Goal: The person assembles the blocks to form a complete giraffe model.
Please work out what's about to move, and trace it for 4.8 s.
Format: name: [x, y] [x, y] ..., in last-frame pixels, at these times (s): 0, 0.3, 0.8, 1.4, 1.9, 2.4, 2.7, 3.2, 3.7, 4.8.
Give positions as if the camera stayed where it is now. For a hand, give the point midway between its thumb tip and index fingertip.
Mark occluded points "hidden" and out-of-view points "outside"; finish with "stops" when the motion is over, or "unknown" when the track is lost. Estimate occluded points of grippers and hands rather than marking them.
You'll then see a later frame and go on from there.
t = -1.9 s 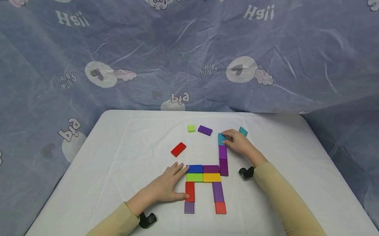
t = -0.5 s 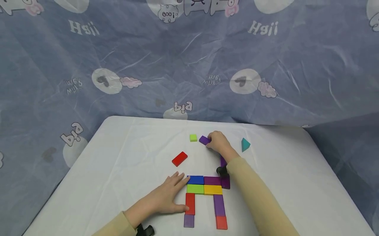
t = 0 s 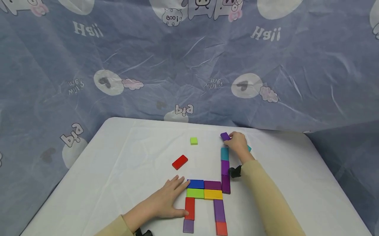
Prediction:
small lime green square block: [194, 141] [194, 141] [194, 141] [194, 141] [194, 141] [194, 141] [194, 141] [194, 141] [193, 142] [231, 129]
right hand: [232, 139] [234, 140] [232, 140] [228, 140] [226, 142] [226, 143] [226, 141] [208, 138] [198, 142] [236, 131]

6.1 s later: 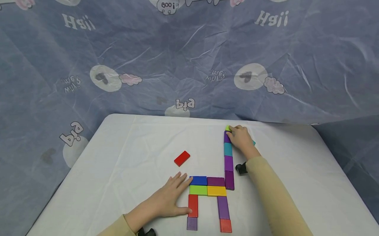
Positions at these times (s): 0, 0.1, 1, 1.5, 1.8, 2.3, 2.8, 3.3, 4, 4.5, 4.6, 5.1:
teal triangular block: [253, 143] [253, 143] [251, 143] [249, 143] [250, 143] [243, 132] [238, 131] stops
right hand: [233, 129] [233, 129] [238, 128] [255, 139] [256, 143] [249, 131] [244, 129] [243, 129] [241, 127] [234, 129] stops

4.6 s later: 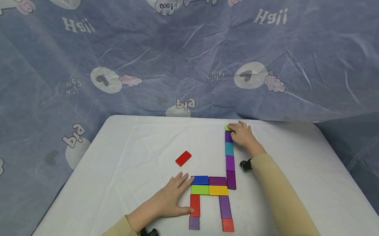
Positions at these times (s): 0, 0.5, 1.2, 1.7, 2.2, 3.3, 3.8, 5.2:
red rectangular block: [184, 159] [184, 159] [184, 159] [184, 159] [184, 159] [184, 159] [184, 157] [181, 183]
right hand: [235, 128] [237, 126] [233, 153] stops

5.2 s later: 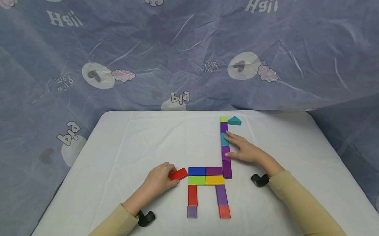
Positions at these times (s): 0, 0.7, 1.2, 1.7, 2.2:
left hand: [181, 178] [192, 175] [214, 192] unknown

